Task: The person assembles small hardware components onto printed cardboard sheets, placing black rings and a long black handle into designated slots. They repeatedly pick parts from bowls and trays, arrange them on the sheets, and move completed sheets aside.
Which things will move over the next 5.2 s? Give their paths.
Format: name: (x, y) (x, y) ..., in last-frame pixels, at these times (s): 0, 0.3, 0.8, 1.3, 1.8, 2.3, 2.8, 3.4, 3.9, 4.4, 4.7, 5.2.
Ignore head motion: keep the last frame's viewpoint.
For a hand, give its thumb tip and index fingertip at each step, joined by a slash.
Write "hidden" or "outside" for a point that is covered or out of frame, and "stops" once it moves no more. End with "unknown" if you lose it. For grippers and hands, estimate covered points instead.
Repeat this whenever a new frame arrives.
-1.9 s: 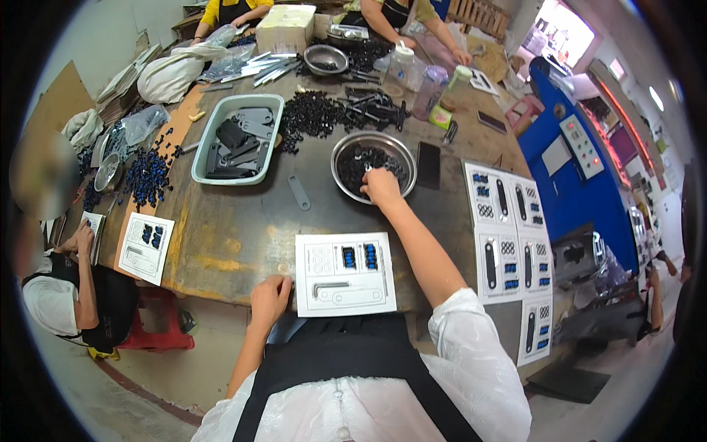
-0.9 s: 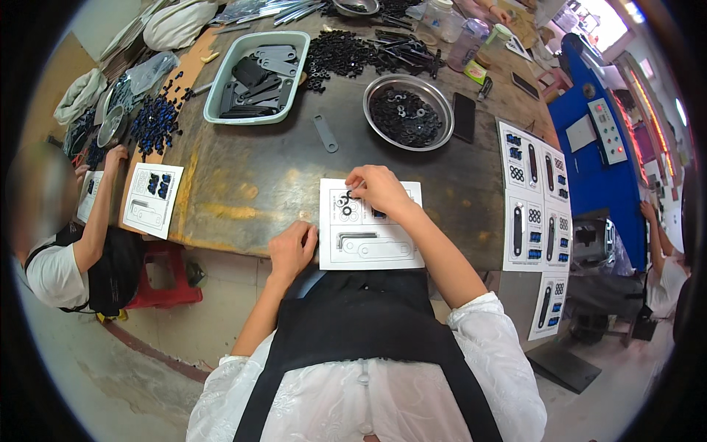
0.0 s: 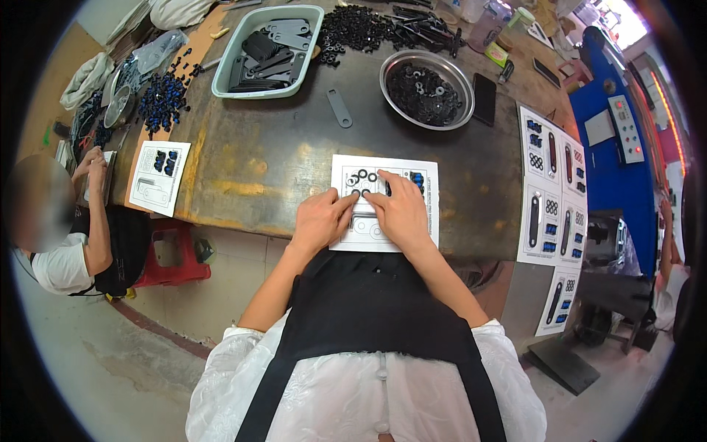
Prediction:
flat black metal handle: (339, 108) (339, 108) (339, 108) (339, 108) (339, 108) (336, 108) (328, 117) (414, 227) (399, 234) stops
flat black metal handle: hidden hidden hidden hidden hidden hidden (273, 81) (288, 124) (358, 197) (417, 222) (407, 228) (402, 229)
left hand: (348, 208)/(354, 196) (344, 191)/(348, 183) (349, 196)/(356, 186) (344, 184)/(350, 175) (340, 167)/(342, 154) (277, 89)/(275, 84) (272, 74)/(266, 73) (265, 109)/(265, 111) (333, 183)/(330, 187) (401, 205)/(400, 199) (386, 228)/(386, 219) (371, 240)/(371, 235)
right hand: (375, 202)/(370, 194) (366, 189)/(361, 180) (379, 194)/(372, 187) (373, 181)/(368, 174) (366, 172)/(361, 161) (335, 109)/(352, 97) (321, 114)/(334, 111) (418, 229)/(419, 228) (417, 235)/(402, 228) (418, 226)/(418, 225) (420, 227)/(413, 233) (409, 240)/(410, 214)

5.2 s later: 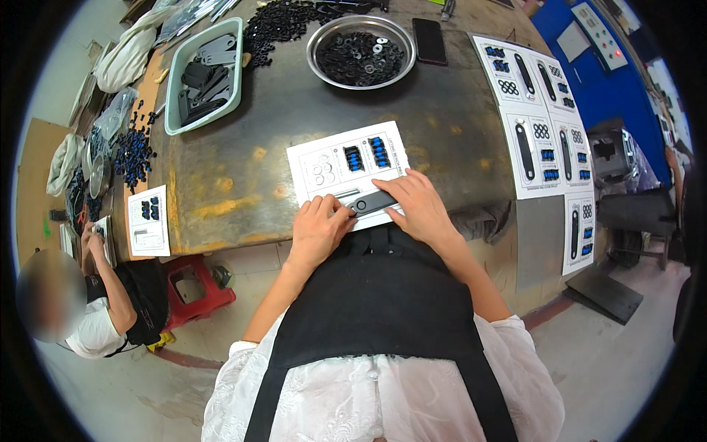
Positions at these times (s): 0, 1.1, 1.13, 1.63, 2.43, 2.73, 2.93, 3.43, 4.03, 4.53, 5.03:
white printed cardboard sheet: (351, 180) (354, 181) (355, 181) (369, 187) (508, 239) (521, 254) (520, 250) (530, 241) (535, 241) stops
bunch of black rings: (323, 171) (323, 171) (323, 171) (338, 169) (521, 212) (537, 231) (537, 229) (548, 222) (553, 222) stops
flat black metal handle: (373, 203) (359, 204) (359, 204) (365, 210) (494, 249) (507, 260) (506, 256) (519, 247) (523, 245) stops
flat black metal handle: (379, 200) (364, 202) (364, 202) (370, 210) (496, 253) (508, 263) (507, 259) (520, 250) (525, 248) stops
left hand: (351, 220)/(348, 215) (300, 229)/(295, 217) (304, 234)/(297, 219) (313, 235)/(307, 213) (461, 214)/(473, 199) (488, 221)/(501, 211) (488, 216)/(490, 199) (512, 208)/(499, 187) (518, 205)/(502, 196) (521, 204)/(503, 194) (526, 200)/(508, 195)
right hand: (389, 209)/(380, 182) (415, 185)/(416, 163) (416, 185)/(415, 165) (423, 195)/(425, 176) (515, 284)/(525, 275) (518, 296)/(525, 290) (515, 295)/(521, 288) (521, 285)/(532, 282) (521, 284)/(534, 281) stops

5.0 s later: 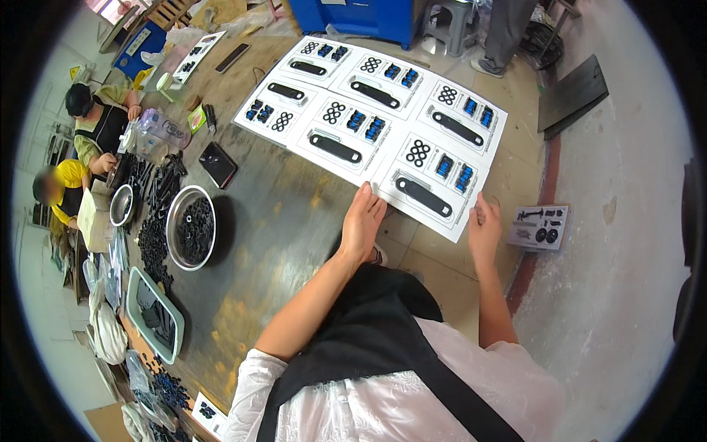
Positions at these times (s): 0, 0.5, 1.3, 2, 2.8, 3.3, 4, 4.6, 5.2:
white printed cardboard sheet: (210, 415) (210, 415) (210, 415) (210, 415) (210, 415) (232, 365) (243, 340) (271, 293) (271, 293)
left hand: (363, 186)/(367, 186) (321, 220)/(345, 214) (307, 237)/(327, 231) (308, 239)/(328, 233) (309, 243)/(330, 236) (212, 391)/(207, 389) (244, 377)/(250, 378) (265, 338)/(271, 343) (252, 361)/(257, 364)
right hand: (474, 211)/(480, 193) (435, 229)/(453, 187) (425, 213)/(442, 168) (418, 75)/(423, 69) (374, 74)/(371, 54) (263, 354)/(248, 341) (277, 312)/(271, 312) (294, 246)/(294, 245) (222, 231)/(215, 225)

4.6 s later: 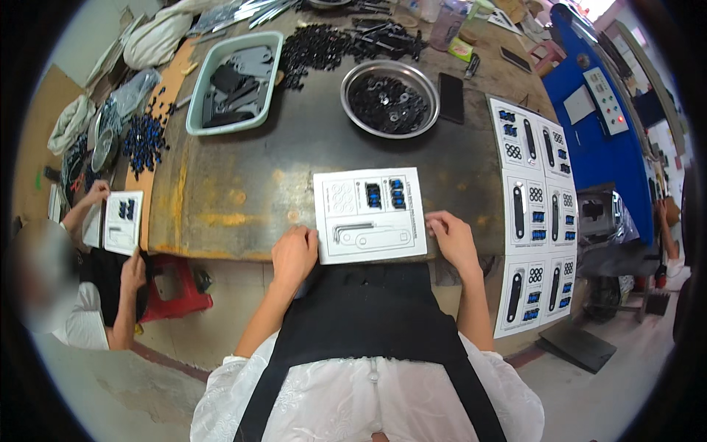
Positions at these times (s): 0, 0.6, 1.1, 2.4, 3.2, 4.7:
bunch of black rings: hidden (386, 118) (339, 188) (341, 196) stops
left hand: (314, 232)/(307, 239) (274, 232)/(270, 237) (281, 222)/(278, 225) (327, 226)/(334, 213) (322, 192)/(334, 182) (320, 199)/(332, 189)
right hand: (435, 218)/(431, 215) (387, 126)/(388, 116) (341, 195)/(339, 185) (364, 219)/(349, 209) (354, 195)/(344, 190) (358, 195)/(346, 189)

